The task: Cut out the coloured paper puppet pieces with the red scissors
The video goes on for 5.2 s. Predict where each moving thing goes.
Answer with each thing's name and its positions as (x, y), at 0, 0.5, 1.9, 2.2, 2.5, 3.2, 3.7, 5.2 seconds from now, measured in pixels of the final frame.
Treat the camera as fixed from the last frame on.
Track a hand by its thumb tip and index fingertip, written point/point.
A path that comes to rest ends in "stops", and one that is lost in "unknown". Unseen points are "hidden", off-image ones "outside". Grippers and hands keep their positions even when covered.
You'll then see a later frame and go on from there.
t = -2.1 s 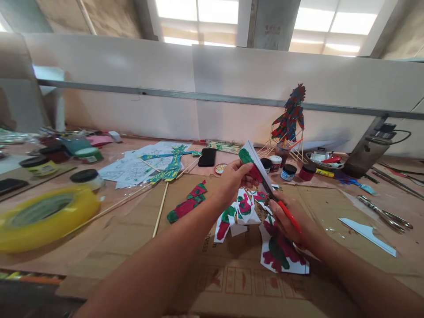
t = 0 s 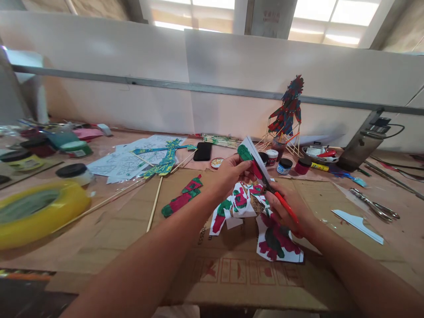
narrow green and magenta paper puppet limb: (250, 160) (250, 159) (253, 161) (253, 161) (251, 162) (253, 166) (253, 166) (255, 170)

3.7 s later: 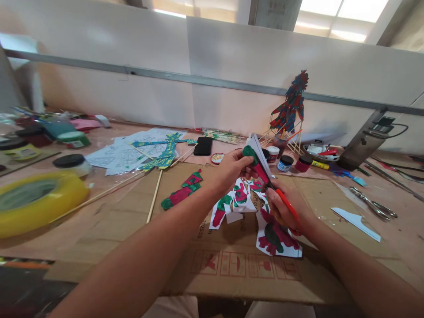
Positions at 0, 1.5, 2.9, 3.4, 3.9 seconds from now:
narrow green and magenta paper puppet limb: (255, 162) (257, 165) (255, 170) (250, 169) (245, 167)
right hand: (265, 189)/(267, 198) (265, 190)/(262, 195) (266, 190)/(259, 193) (266, 190)/(258, 192) (265, 189)/(259, 188)

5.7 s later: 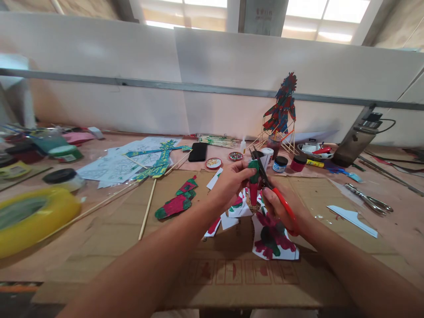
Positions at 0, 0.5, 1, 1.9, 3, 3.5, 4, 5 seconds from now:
narrow green and magenta paper puppet limb: (254, 179) (255, 180) (253, 179) (246, 177) (244, 171) (244, 160) (240, 163) (235, 168)
left hand: (263, 170)/(252, 173) (263, 171)/(251, 174) (261, 171)/(251, 172) (260, 168)/(249, 170) (258, 166)/(245, 167) (242, 155)/(247, 157) (258, 166)/(253, 168) (257, 166)/(249, 166)

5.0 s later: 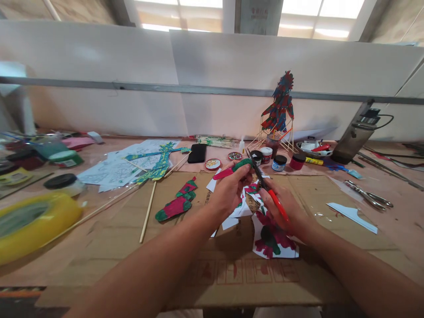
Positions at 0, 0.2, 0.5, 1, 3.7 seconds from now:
red-handled scissors: (268, 188) (268, 189) (268, 188) (267, 189) (292, 199)
narrow green and magenta paper puppet limb: (233, 169) (233, 169) (232, 168) (231, 166) (189, 169)
left hand: (255, 166)/(247, 166) (255, 165)/(247, 166) (253, 165)/(248, 168) (252, 164)/(247, 169) (191, 179)/(186, 175)
right hand: (259, 190)/(253, 192) (259, 191)/(253, 190) (259, 190)/(254, 192) (258, 190)/(252, 191) (279, 206)/(292, 212)

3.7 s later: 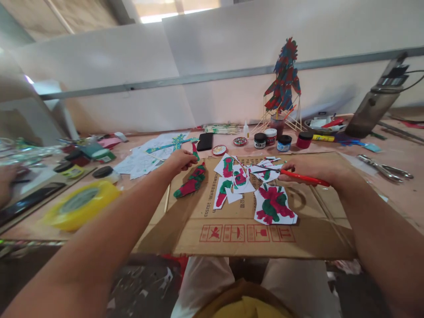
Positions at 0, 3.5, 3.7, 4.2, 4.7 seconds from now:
red-handled scissors: (293, 175) (289, 152) (290, 146) stops
white paper with rounded magenta and green puppet piece: (265, 172) (255, 139) (248, 142) (258, 151) (261, 149)
left hand: (200, 163)/(195, 160) (250, 147)/(248, 143) (246, 150)/(239, 147) (255, 157)/(245, 159) (259, 164)/(257, 158)
right hand: (280, 182)/(293, 187) (275, 148)/(278, 153) (276, 143)/(278, 146) (270, 152)/(273, 143) (268, 155)/(272, 146)

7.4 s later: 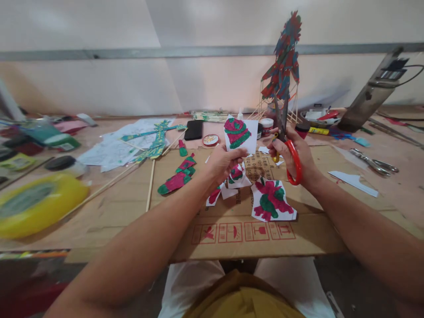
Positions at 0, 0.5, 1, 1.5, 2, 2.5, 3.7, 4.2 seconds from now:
red-handled scissors: (286, 141) (274, 151) (272, 152) (270, 152) stops
white paper with rounded magenta and green puppet piece: (239, 135) (233, 127) (237, 128) (234, 130) stops
left hand: (251, 150)/(241, 147) (249, 145)/(237, 140) (249, 147)/(240, 139) (249, 144)/(237, 137) (249, 143)/(241, 137) (248, 143)/(242, 136) stops
right hand: (269, 140)/(270, 136) (262, 152)/(260, 146) (260, 153)/(252, 149) (258, 156)/(256, 156) (257, 159)/(252, 156) (256, 159)/(254, 161) (257, 159)/(260, 165) (256, 159)/(261, 166)

